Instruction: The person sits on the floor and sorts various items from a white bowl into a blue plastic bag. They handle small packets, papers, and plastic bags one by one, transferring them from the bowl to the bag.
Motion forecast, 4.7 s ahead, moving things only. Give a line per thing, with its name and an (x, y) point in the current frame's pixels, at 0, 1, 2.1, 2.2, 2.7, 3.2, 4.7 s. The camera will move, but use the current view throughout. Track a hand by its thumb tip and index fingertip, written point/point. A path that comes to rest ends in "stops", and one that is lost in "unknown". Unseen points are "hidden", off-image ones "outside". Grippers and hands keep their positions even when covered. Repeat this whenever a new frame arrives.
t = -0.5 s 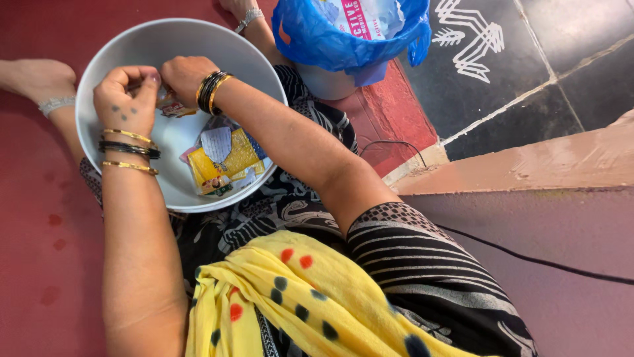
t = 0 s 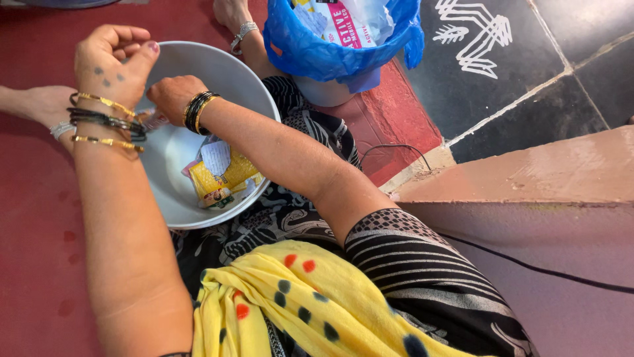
small red and orange printed packet: (153, 119) (156, 89) (143, 64) (137, 64) (141, 73) (144, 80) (130, 75)
left hand: (149, 49)/(143, 41) (139, 65)/(136, 58) (128, 61)/(121, 52) (121, 57)/(115, 49) (140, 67)/(122, 42) (139, 73)/(122, 44) (117, 59)/(105, 54)
right hand: (165, 106)/(161, 102) (152, 60)/(162, 51) (149, 54)/(146, 38) (147, 58)/(143, 40) (138, 54)/(146, 45) (138, 47)/(148, 43) (126, 47)/(129, 31)

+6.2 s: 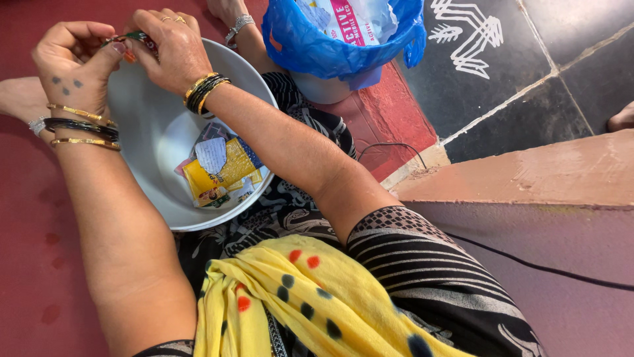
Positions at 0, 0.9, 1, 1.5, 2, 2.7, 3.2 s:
left hand: (123, 44)/(106, 31) (98, 29)/(107, 32) (110, 34)/(111, 34) (111, 36)/(109, 37) (123, 34)/(117, 36) (126, 43)/(110, 39) (108, 41)/(94, 36)
right hand: (130, 44)/(133, 32) (132, 30)/(134, 19) (128, 31)/(132, 19) (126, 40)/(128, 28) (127, 48)/(136, 35) (130, 41)/(144, 32) (136, 31)/(142, 22)

